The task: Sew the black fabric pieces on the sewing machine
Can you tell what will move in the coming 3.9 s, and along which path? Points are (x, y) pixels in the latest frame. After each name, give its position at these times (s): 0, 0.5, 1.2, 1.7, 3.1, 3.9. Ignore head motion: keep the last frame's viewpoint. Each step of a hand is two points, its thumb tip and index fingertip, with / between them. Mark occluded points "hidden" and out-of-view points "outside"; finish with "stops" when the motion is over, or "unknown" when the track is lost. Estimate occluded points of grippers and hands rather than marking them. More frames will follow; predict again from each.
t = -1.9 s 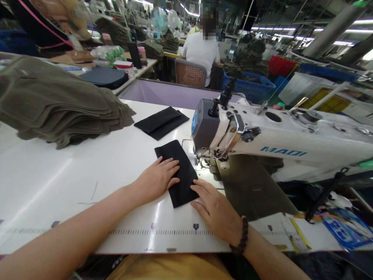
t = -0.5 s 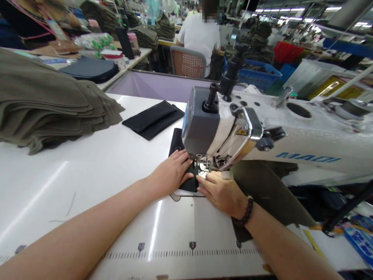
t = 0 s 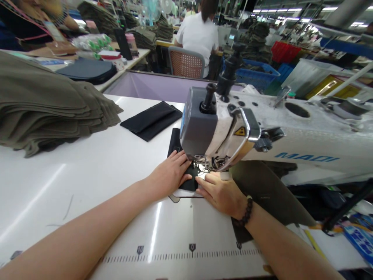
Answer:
folded black fabric piece: (180, 157) (178, 155) (176, 143) (173, 140) (156, 159) (143, 150)
left hand: (192, 176)/(192, 168) (191, 186)/(190, 187) (189, 171)/(191, 170) (190, 175)/(189, 172) (186, 174)/(193, 172) (152, 137)/(167, 125)

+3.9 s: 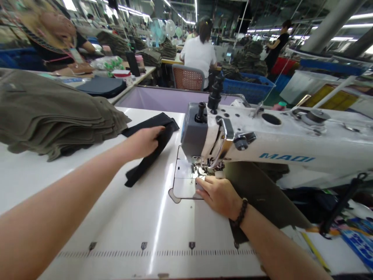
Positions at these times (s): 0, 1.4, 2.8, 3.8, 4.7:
folded black fabric piece: (149, 154) (183, 161) (179, 152) (177, 145) (161, 180)
left hand: (158, 143)/(170, 133) (190, 175)/(191, 175) (191, 181)/(190, 184) (189, 174)/(190, 174) (194, 189)/(190, 185)
right hand: (199, 190)/(197, 183) (198, 189)/(196, 183) (197, 189)/(195, 184) (197, 184)/(195, 175) (203, 184)/(198, 186)

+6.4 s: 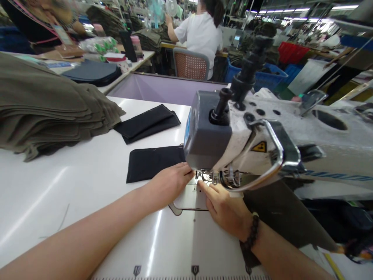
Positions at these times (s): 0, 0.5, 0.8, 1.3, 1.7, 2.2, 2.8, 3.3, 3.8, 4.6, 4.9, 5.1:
folded black fabric piece: (160, 163) (161, 161) (172, 130) stops
olive fabric piece with black reverse: (277, 214) (277, 214) (277, 214) (277, 219) (280, 226) outside outside (152, 250) (155, 245) (155, 240) stops
left hand: (189, 180)/(195, 180) (181, 179)/(186, 179) (173, 171)/(181, 156) (169, 255)/(193, 240) outside/(207, 276) outside outside/(134, 273) (117, 243)/(121, 207) (116, 251)/(128, 225) (118, 246)/(128, 221) (119, 243)/(129, 219) (118, 242)/(129, 219)
right hand: (211, 195)/(199, 185) (210, 194)/(198, 183) (214, 212)/(205, 207) (278, 269)/(264, 254) (291, 275)/(277, 267) outside (218, 272)/(211, 272) (207, 245)/(209, 248) (208, 240)/(203, 231) (209, 231)/(204, 221) (210, 230)/(204, 219) (209, 230)/(205, 216)

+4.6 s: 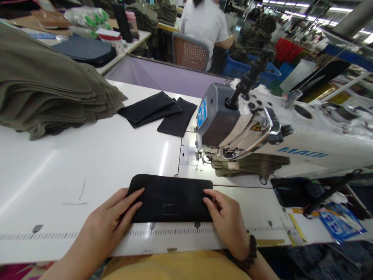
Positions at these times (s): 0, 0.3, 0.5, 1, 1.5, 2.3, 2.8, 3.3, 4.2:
left hand: (137, 207)/(142, 191) (138, 204)/(142, 190) (138, 204)/(142, 190) (137, 199)/(142, 190) (136, 201)/(142, 190) (133, 196)/(142, 192) (148, 196)/(167, 187) (171, 201)/(175, 189) (132, 197)/(125, 168)
right hand: (208, 198)/(204, 192) (209, 197)/(204, 191) (208, 197)/(204, 189) (207, 196)/(204, 189) (206, 198)/(206, 190) (205, 197)/(205, 190) (199, 196)/(194, 188) (170, 214)/(173, 186) (176, 209)/(172, 189)

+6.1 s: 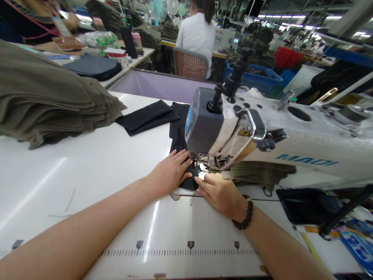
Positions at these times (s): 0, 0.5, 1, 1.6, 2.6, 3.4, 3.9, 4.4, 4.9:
olive fabric piece with black reverse: (183, 158) (182, 155) (180, 153) (180, 142) (155, 172) (157, 179) (157, 180) (159, 163) (160, 154)
right hand: (197, 189)/(195, 180) (197, 189)/(195, 179) (196, 193)/(196, 187) (197, 181)/(195, 175) (202, 180)/(195, 174) (205, 187)/(197, 184) (204, 197)/(201, 199) (204, 185)/(195, 178) (205, 184)/(195, 175)

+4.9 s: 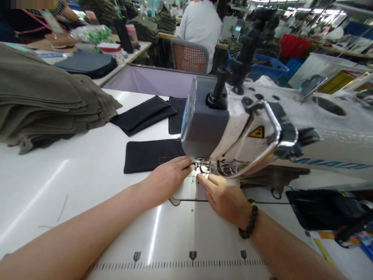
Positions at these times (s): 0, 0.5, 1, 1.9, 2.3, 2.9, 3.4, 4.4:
olive fabric piece with black reverse: (157, 156) (150, 165) (115, 205) (182, 165) (182, 161) (181, 159) (181, 159) (178, 141)
left hand: (188, 174)/(195, 171) (166, 182)/(176, 171) (88, 196)/(83, 140) (193, 181)/(193, 171) (193, 178)/(193, 170) (192, 176)/(193, 169) (192, 182)/(193, 179) (192, 172)/(192, 174)
right hand: (207, 187)/(197, 177) (207, 187)/(199, 182) (208, 188)/(200, 184) (203, 188)/(197, 182) (206, 187)/(196, 177) (206, 185)/(196, 176) (206, 192)/(198, 188) (207, 185)/(197, 174)

